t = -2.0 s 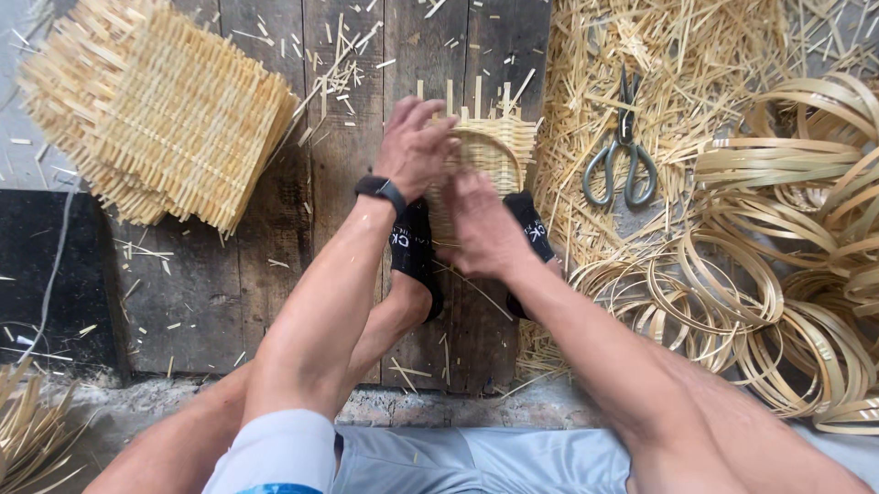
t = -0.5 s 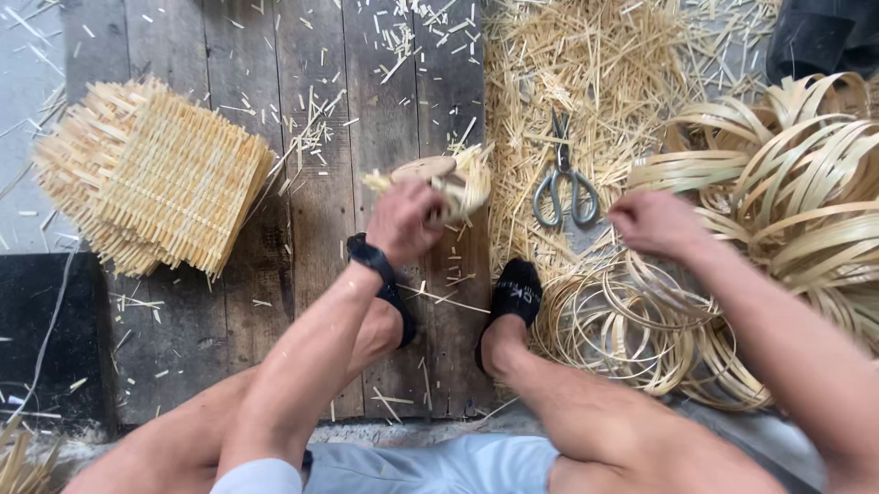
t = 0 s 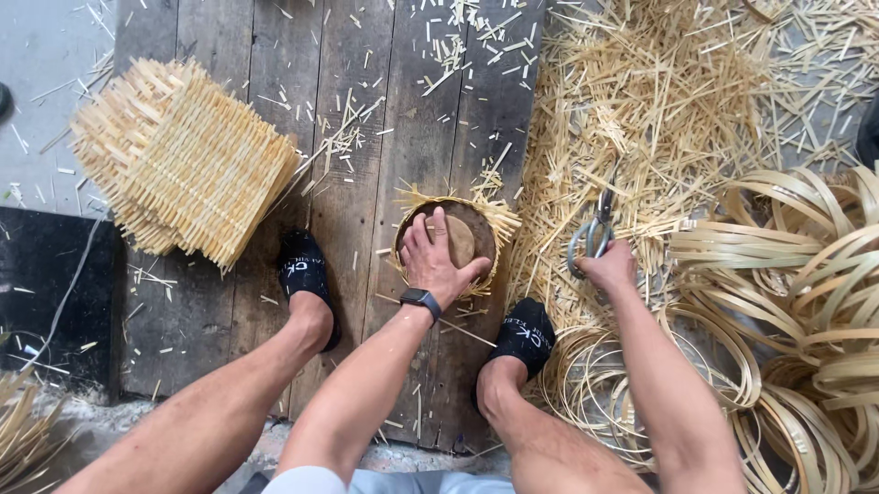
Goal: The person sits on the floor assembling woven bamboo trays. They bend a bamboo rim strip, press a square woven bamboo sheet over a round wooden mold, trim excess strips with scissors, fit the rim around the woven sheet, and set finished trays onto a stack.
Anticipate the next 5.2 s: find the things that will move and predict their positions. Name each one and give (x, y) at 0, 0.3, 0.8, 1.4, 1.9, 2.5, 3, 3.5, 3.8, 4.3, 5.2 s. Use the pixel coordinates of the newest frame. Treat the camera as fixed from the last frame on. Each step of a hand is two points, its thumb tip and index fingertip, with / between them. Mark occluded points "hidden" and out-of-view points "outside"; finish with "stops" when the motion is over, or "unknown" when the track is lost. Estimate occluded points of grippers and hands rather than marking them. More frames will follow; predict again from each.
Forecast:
metal scissors: (599, 231) (613, 276) (507, 274) (531, 260) (536, 250) (522, 238) (523, 239) (534, 242) (523, 235) (532, 241) (532, 241)
woven bamboo sheet: (453, 243) (455, 248) (449, 250) (459, 255) (451, 256) (453, 259) stops
left hand: (481, 263)/(436, 208) (469, 279)/(460, 215) (470, 280)/(454, 218) (478, 288)/(470, 227) (461, 290)/(475, 234) (484, 285)/(463, 217) (477, 291)/(473, 227) (473, 299)/(475, 229) (481, 286)/(459, 221) (454, 303)/(482, 241) (459, 300)/(480, 236)
right hand: (577, 260)/(598, 245) (582, 297)/(596, 300) (488, 286)/(497, 310) (549, 274)/(570, 271) (551, 253)/(566, 253) (536, 261)/(563, 243) (549, 254)/(564, 245) stops

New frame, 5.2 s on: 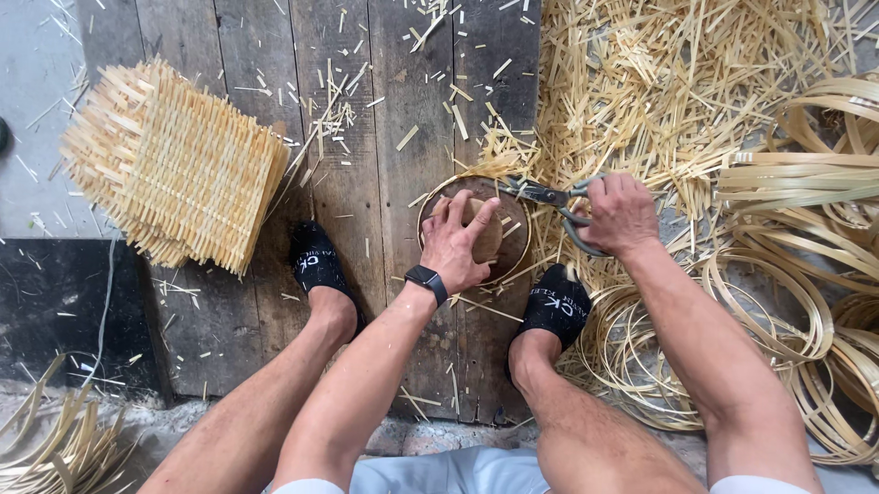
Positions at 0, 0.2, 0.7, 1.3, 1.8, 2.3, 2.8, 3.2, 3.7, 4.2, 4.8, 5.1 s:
metal scissors: (555, 198) (546, 198) (554, 206) (600, 172) (630, 166) stops
round wooden mold: (475, 231) (477, 234) (473, 235) (471, 236) (484, 248) (482, 244) (482, 227) (481, 227) (499, 234) (563, 245) (472, 210) (473, 209)
woven bamboo sheet: (475, 231) (477, 234) (473, 235) (470, 237) (485, 246) (482, 246) (481, 236) (478, 234) (474, 227) (429, 195) outside outside
bamboo rim hoop: (475, 231) (477, 234) (473, 235) (470, 237) (485, 244) (482, 245) (481, 233) (478, 231) (477, 227) (429, 195) outside outside
left hand: (483, 271)/(497, 202) (469, 275)/(509, 215) (481, 275)/(505, 213) (495, 274)/(500, 199) (490, 185)/(481, 178) (437, 223)/(434, 217) (441, 245)/(447, 242) (452, 252)/(456, 250) (451, 222)/(455, 203) (390, 207)/(394, 215) (430, 201)/(422, 187) (292, 203)/(224, 168)
right hand: (577, 203)/(596, 196) (589, 201)/(596, 196) (584, 208)/(598, 203) (595, 200)/(632, 198) (523, 226)/(530, 226) (530, 249)/(535, 242) (533, 253)/(530, 250) (521, 255)/(524, 250) (503, 258)/(523, 223) (588, 268)/(571, 236) (528, 224)/(506, 226) (526, 242)/(517, 246)

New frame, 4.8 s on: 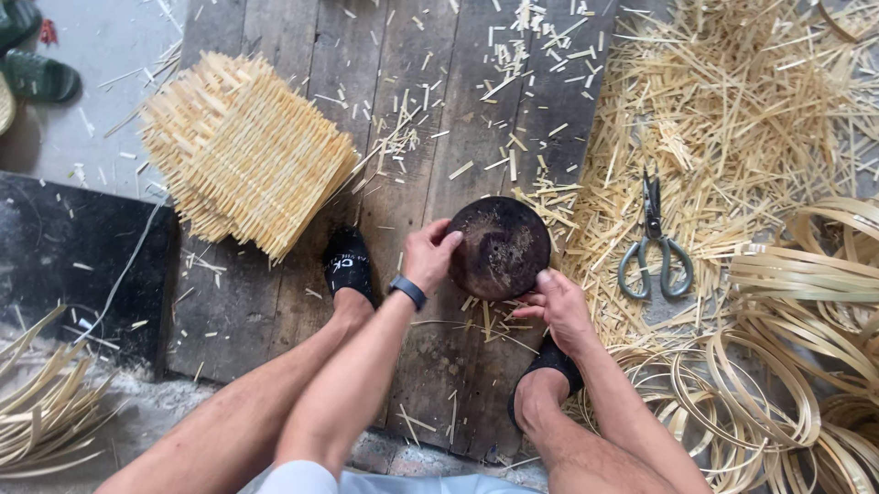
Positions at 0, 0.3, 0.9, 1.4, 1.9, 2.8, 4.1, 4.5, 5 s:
woven bamboo sheet: (269, 162) (272, 149) (244, 148) (499, 253) (482, 247) (492, 250) stops
bamboo rim hoop: hidden hidden hidden hidden hidden (673, 389) (539, 366) (532, 256) (514, 302)
left hand: (461, 232)/(455, 218) (330, 207)/(279, 161) (289, 182)/(284, 152) (480, 300)/(477, 258) (429, 245)/(416, 224) (441, 233)/(434, 212) (523, 229)/(507, 289) (459, 213)/(485, 229) (479, 225)/(455, 249)
right hand: (548, 272)/(526, 270) (540, 290)/(530, 292) (555, 288)/(543, 287) (536, 267)/(541, 260) (546, 273)/(561, 264) (648, 413)/(650, 415) (529, 299)/(530, 285) (613, 252)/(588, 255) (585, 266)/(578, 297)

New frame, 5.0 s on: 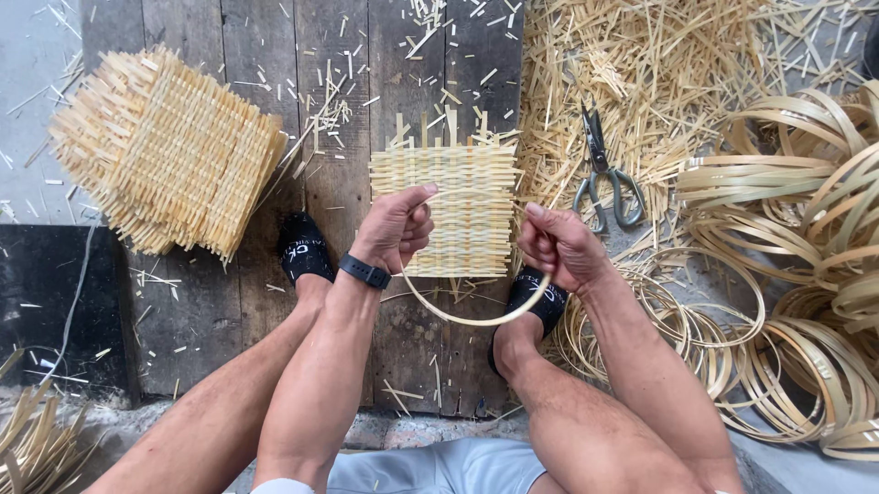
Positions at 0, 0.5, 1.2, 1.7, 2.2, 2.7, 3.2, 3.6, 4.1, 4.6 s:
metal scissors: (602, 169) (602, 169) (602, 169) (602, 169) (602, 169) (602, 169) (602, 169) (602, 169) (594, 170) (590, 212)
woven bamboo sheet: (444, 209) (444, 209) (444, 209) (444, 209) (444, 209) (462, 198) (455, 213) (454, 211) (450, 203) (452, 202)
bamboo rim hoop: (475, 257) (459, 229) (456, 210) (454, 206) (455, 206) (466, 213) (460, 219) (456, 212) (447, 203) (449, 203)
left hand: (427, 186)/(407, 214) (383, 177)/(393, 201) (404, 201)/(395, 191) (402, 202)/(392, 192) (404, 205)/(395, 195) (449, 162)/(454, 155) (445, 158)/(448, 158) (461, 186)/(445, 172) (441, 262)/(451, 239) (480, 230)/(460, 172)
right hand: (537, 208)/(536, 239) (542, 218)/(532, 213) (510, 202)/(512, 195) (507, 192)/(511, 189) (508, 192)/(512, 185) (426, 272)/(422, 214) (468, 161)/(463, 162) (544, 125)/(533, 131) (584, 220)/(608, 199) (566, 240)/(581, 231)

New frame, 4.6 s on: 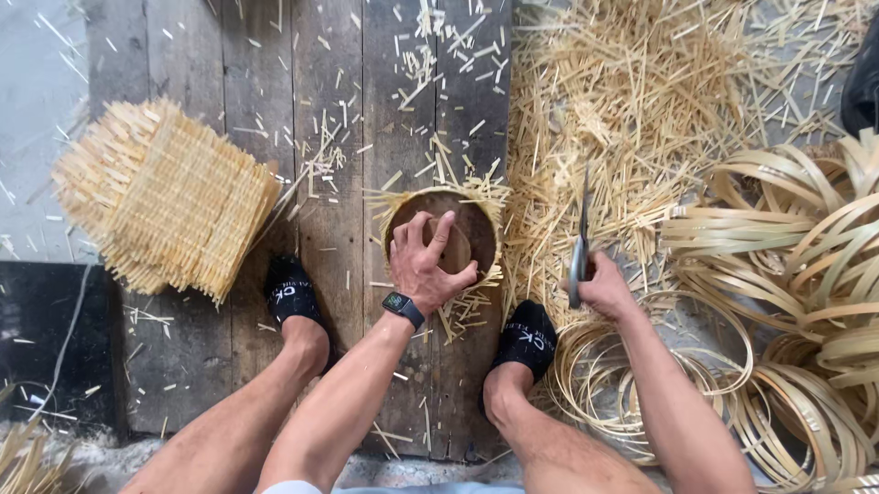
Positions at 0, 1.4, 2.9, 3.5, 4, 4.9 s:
metal scissors: (581, 250) (519, 239) (524, 248) (512, 241) (518, 245) (527, 247)
round wooden mold: (442, 242) (454, 262) (442, 269) (449, 269) (442, 266) (442, 265)
woven bamboo sheet: (444, 242) (453, 262) (442, 268) stops
bamboo rim hoop: (441, 243) (453, 262) (442, 268) stops
left hand: (470, 270)/(451, 214) (471, 295)/(463, 230) (465, 300)/(466, 240) (472, 300)/(465, 235) (454, 314)/(472, 248) (475, 301)/(460, 237)
right hand: (556, 279)/(572, 269) (546, 261)/(564, 244) (539, 252)/(556, 244) (540, 259)/(557, 239) (540, 256)/(555, 243) (533, 258)/(563, 240)

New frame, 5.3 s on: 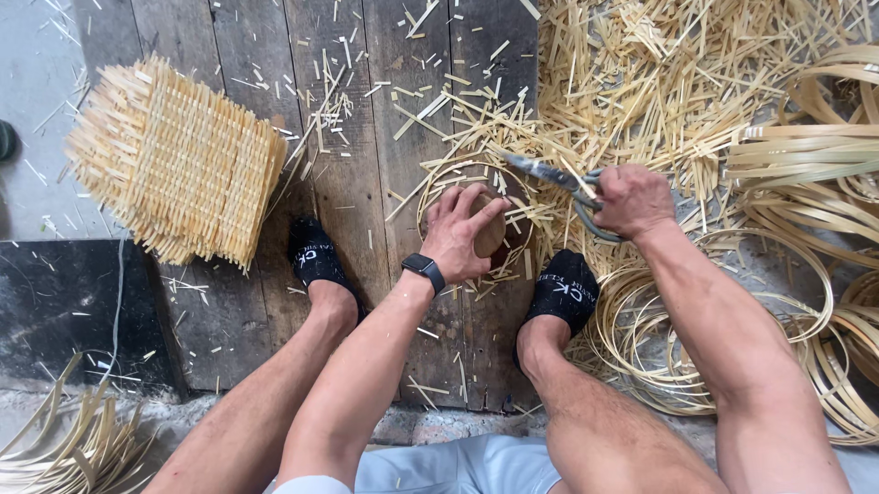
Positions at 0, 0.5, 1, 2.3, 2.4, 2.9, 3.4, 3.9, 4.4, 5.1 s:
metal scissors: (571, 184) (610, 150) (656, 136) stops
round wooden mold: (475, 217) (478, 225) (484, 239) (486, 217) (486, 217) (513, 229) (553, 235) (577, 233) (518, 223) (480, 205)
woven bamboo sheet: (475, 217) (477, 225) (483, 236) (485, 219) (486, 219) (496, 217) (429, 211) (434, 217) outside outside
bamboo rim hoop: (475, 217) (477, 225) (483, 234) (485, 218) (486, 216) (496, 217) (429, 211) (434, 217) outside outside
left hand: (488, 260)/(507, 206) (484, 273)/(504, 207) (470, 174)/(464, 171) (463, 242)/(466, 241) (466, 244)/(468, 244) (486, 244)/(474, 210) (367, 181)/(386, 191) (398, 232)/(402, 232) (478, 200)/(481, 196) (269, 195)/(240, 173)
right hand: (590, 189)/(612, 186) (601, 186)/(637, 165) (527, 219)/(534, 208) (530, 244)/(532, 244) (527, 242)/(532, 243) (495, 243)/(523, 212) (583, 252)/(557, 225) (606, 253)/(576, 229) (559, 221)/(529, 209) (536, 229)/(528, 241)

